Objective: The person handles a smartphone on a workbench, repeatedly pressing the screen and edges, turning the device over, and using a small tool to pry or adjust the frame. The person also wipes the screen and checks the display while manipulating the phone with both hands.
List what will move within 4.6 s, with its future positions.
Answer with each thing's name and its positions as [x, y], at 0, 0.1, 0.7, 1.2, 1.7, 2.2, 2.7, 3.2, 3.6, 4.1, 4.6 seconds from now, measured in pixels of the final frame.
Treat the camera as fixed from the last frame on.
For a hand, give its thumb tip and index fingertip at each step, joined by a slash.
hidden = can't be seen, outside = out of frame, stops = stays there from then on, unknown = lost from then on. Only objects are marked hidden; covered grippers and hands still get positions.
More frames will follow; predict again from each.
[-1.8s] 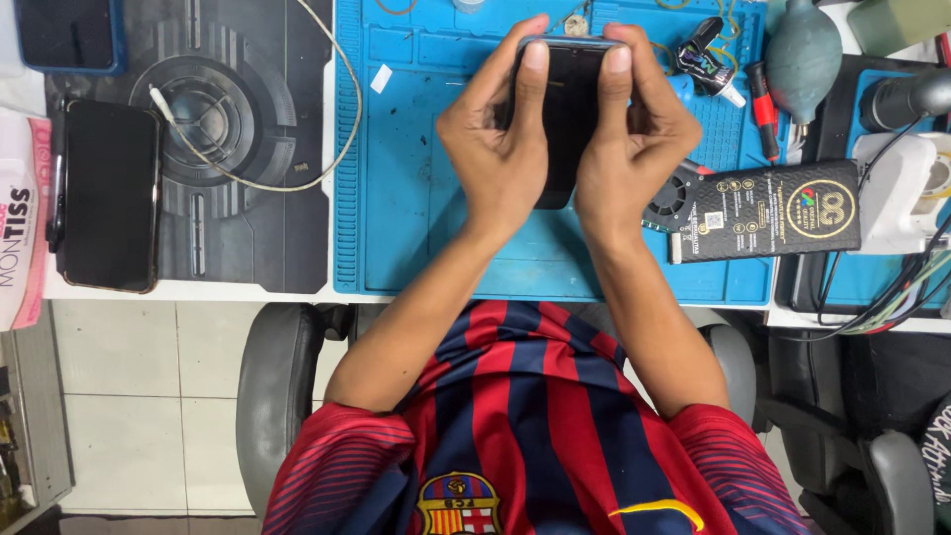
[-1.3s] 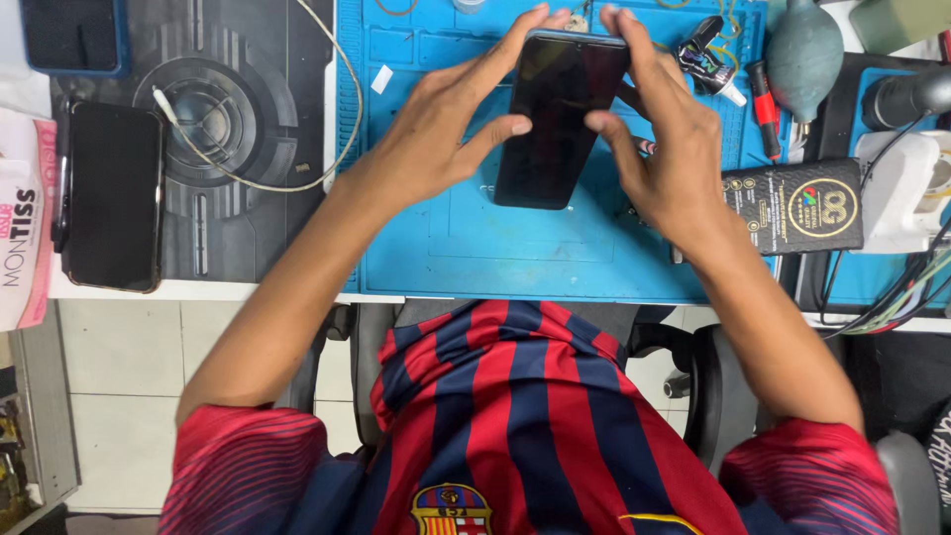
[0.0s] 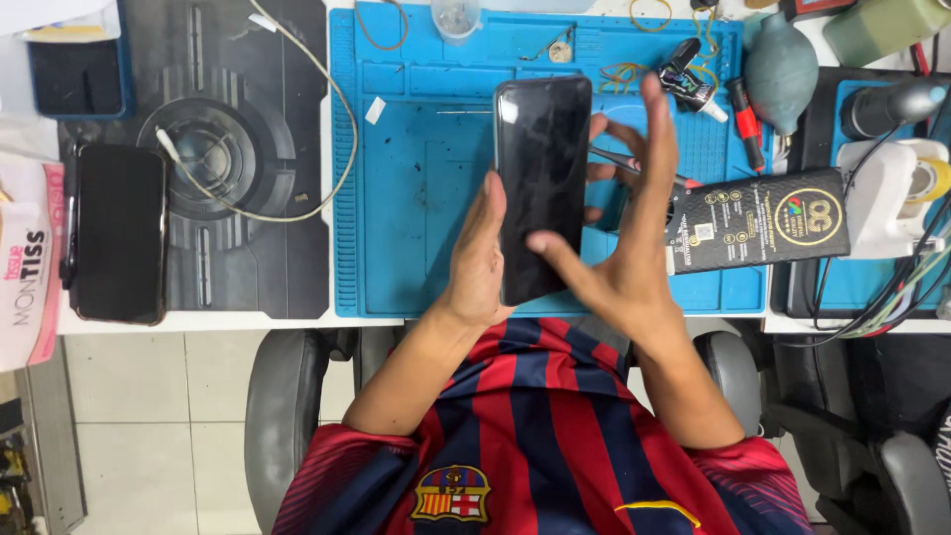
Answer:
light blue smartphone with black screen: [541, 187] [544, 199] [562, 207] [568, 231] [550, 221] [536, 203] [557, 207] [562, 213] [580, 222] [567, 216] [557, 213]
left hand: [483, 183]/[559, 139] [490, 192]/[567, 150] [512, 208]/[588, 169] [516, 226]/[579, 181] [477, 200]/[585, 187] [465, 171]/[579, 177] [489, 195]/[574, 189] [492, 204]/[563, 187] [523, 216]/[585, 196] [508, 203]/[568, 194] [490, 191]/[567, 190]
right hand: [523, 235]/[673, 112] [530, 246]/[702, 130] [542, 248]/[727, 158] [559, 222]/[770, 159] [557, 245]/[749, 187] [643, 220]/[800, 161] [556, 204]/[766, 108] [531, 224]/[708, 145] [560, 229]/[746, 160] [551, 225]/[735, 150] [546, 200]/[704, 117]

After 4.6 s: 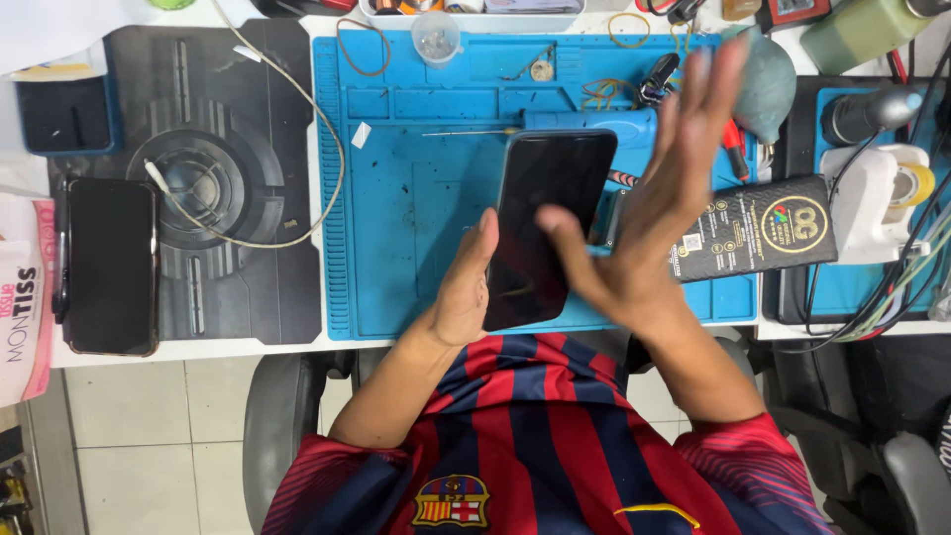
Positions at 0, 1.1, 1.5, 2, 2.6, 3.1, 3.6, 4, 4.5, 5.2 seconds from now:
left hand: [477, 208]/[555, 203] [475, 198]/[552, 188] [483, 195]/[555, 183] [486, 201]/[548, 188] [493, 209]/[551, 197] [486, 211]/[551, 198] [489, 218]/[558, 227] [494, 216]/[561, 210] [487, 215]/[547, 200] [497, 218]/[556, 204]
right hand: [532, 216]/[673, 135] [533, 237]/[646, 172] [542, 231]/[655, 182] [527, 240]/[646, 163] [546, 212]/[727, 125] [524, 269]/[677, 173] [537, 248]/[714, 147] [549, 239]/[746, 122] [567, 226]/[777, 123] [554, 231]/[765, 143]

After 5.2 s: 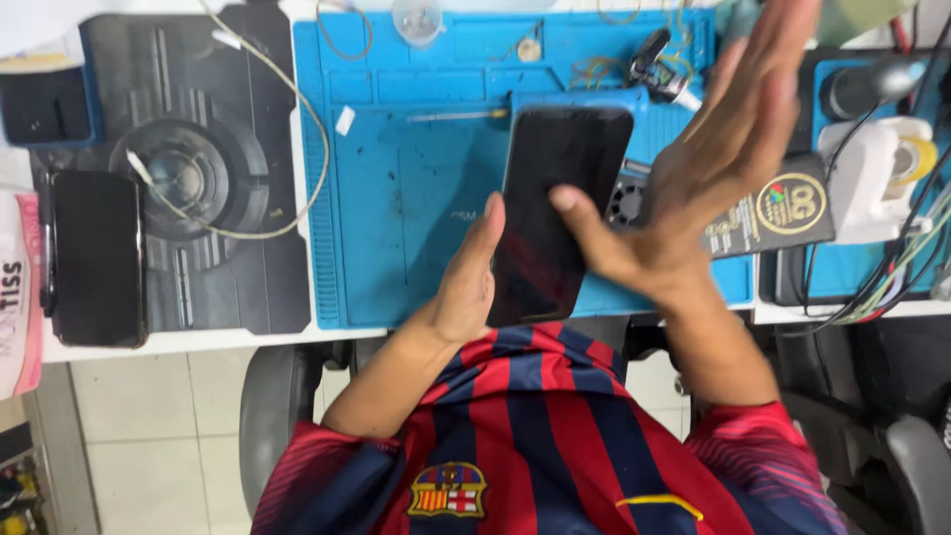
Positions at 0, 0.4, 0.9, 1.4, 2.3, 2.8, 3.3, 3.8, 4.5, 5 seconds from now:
light blue smartphone with black screen: [554, 213] [552, 214] [568, 179] [558, 170] [594, 104] [580, 119] [575, 125] [570, 119] [572, 133] [570, 185]
left hand: [491, 199]/[552, 184] [485, 202]/[553, 198] [541, 202]/[507, 166] [514, 186]/[494, 136] [546, 187]/[501, 122] [578, 256]/[496, 105] [544, 257]/[491, 116] [543, 247]/[485, 101] [516, 250]/[504, 130] [507, 271]/[492, 136]
right hand: [548, 210]/[761, 106] [562, 209]/[753, 103] [582, 190]/[639, 133] [560, 221]/[629, 147] [622, 163]/[651, 112] [575, 221]/[647, 115] [585, 244]/[618, 122] [564, 243]/[617, 119] [584, 239]/[596, 141] [602, 260]/[705, 88]

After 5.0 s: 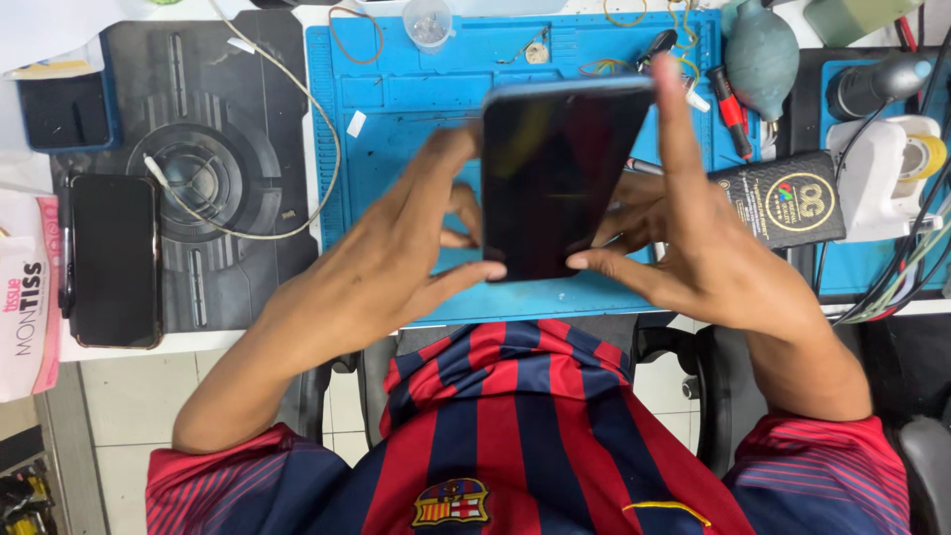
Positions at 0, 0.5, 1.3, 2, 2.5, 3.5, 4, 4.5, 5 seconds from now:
light blue smartphone with black screen: [557, 178] [528, 194] [521, 174] [519, 187] [521, 185] [518, 162] [524, 162] [526, 189] [529, 180]
left hand: [499, 266]/[478, 132] [484, 248]/[482, 114] [486, 185]/[497, 112] [514, 168]/[501, 145] [493, 185]/[509, 121] [470, 226]/[479, 82] [481, 230]/[483, 83] [504, 158]/[498, 133] [482, 211]/[500, 115]
right hand: [593, 254]/[683, 78] [565, 252]/[593, 115] [562, 170]/[576, 109] [560, 164]/[588, 143] [564, 166]/[590, 136] [528, 245]/[578, 94] [541, 236]/[586, 101] [594, 157]/[598, 142] [557, 193]/[590, 131]

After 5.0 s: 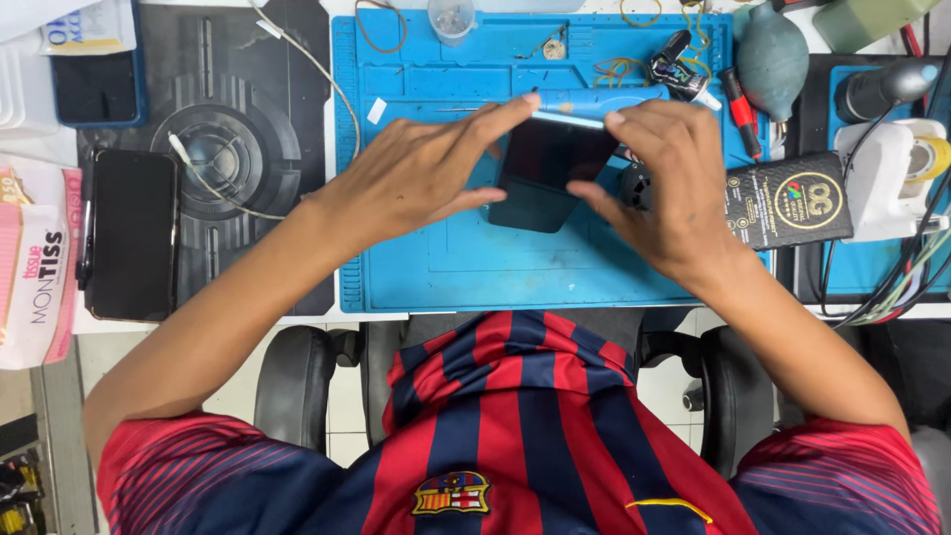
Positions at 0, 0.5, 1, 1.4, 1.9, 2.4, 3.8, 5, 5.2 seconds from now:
light blue smartphone with black screen: [547, 168] [541, 156] [513, 177] [500, 172] [518, 197] [838, 272] [852, 241] [569, 177] [545, 174]
left hand: [499, 200]/[522, 101] [503, 225]/[510, 88] [509, 228]/[477, 99] [484, 227]/[437, 95] [523, 211]/[510, 153] [871, 260]/[867, 252] [885, 220]/[884, 217] [593, 207]/[584, 129] [567, 201]/[557, 121]
right hand: [573, 184]/[609, 119] [537, 224]/[615, 112] [548, 212]/[547, 183] [538, 202]/[530, 182] [659, 226]/[660, 226] outside [886, 259]/[897, 255] [608, 193]/[613, 190] [586, 188]/[592, 181]

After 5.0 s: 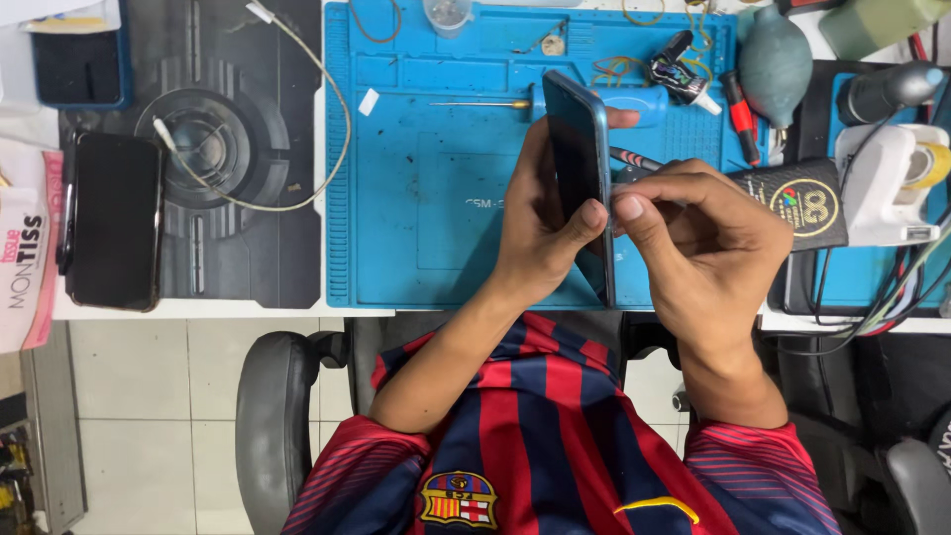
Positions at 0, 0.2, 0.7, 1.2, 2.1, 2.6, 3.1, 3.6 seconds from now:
light blue smartphone with black screen: [581, 181] [557, 177] [538, 190] [563, 210] [497, 189] [527, 197] [512, 184] [519, 179]
left hand: [606, 214]/[597, 131] [581, 207]/[570, 122] [536, 186]/[547, 118] [551, 237]/[582, 155] [527, 237]/[483, 136] [489, 214]/[521, 179] [497, 200]/[512, 158] [503, 201]/[511, 157]
right hand: [620, 199]/[625, 196] [598, 192]/[604, 186] [539, 229]/[571, 133] [564, 189]/[592, 93] [547, 209]/[543, 127] [772, 2]/outside unknown

